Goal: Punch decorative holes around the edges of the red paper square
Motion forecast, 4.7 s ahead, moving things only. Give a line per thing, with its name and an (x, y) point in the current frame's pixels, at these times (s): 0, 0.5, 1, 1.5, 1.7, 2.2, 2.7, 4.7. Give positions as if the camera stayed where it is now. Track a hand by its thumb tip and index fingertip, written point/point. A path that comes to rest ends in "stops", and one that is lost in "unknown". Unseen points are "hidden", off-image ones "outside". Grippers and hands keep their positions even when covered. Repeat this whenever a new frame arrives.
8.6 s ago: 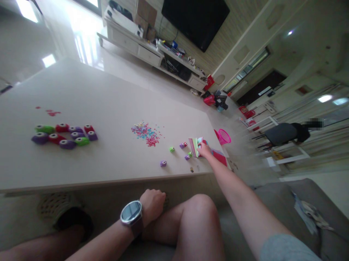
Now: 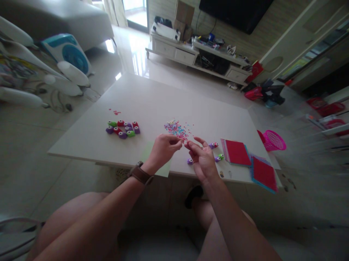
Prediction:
left hand: (183, 141)/(184, 147) (188, 143)/(189, 148) (183, 147)/(181, 155) (183, 141)/(182, 146) (186, 141)/(185, 145) (188, 145)/(187, 149) (183, 149)/(185, 154) unknown
right hand: (189, 141)/(195, 138) (189, 143)/(196, 139) (185, 146)/(194, 142) (188, 144)/(196, 140) (189, 144)/(196, 139) (189, 145)/(198, 139) (185, 147)/(197, 138) (192, 144)/(201, 139)

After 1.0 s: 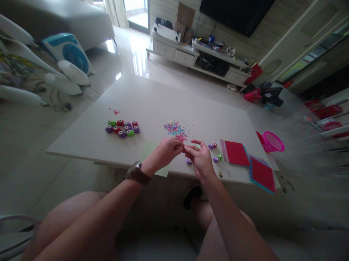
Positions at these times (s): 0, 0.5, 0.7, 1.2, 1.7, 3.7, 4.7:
left hand: (183, 146)/(180, 154) (183, 141)/(181, 146) (186, 141)/(184, 145) (187, 145)/(186, 149) (182, 149)/(184, 154) unknown
right hand: (184, 145)/(193, 142) (187, 144)/(195, 140) (188, 144)/(195, 139) (189, 144)/(197, 139) (184, 147)/(196, 138) (191, 144)/(200, 139) (188, 145)/(198, 141)

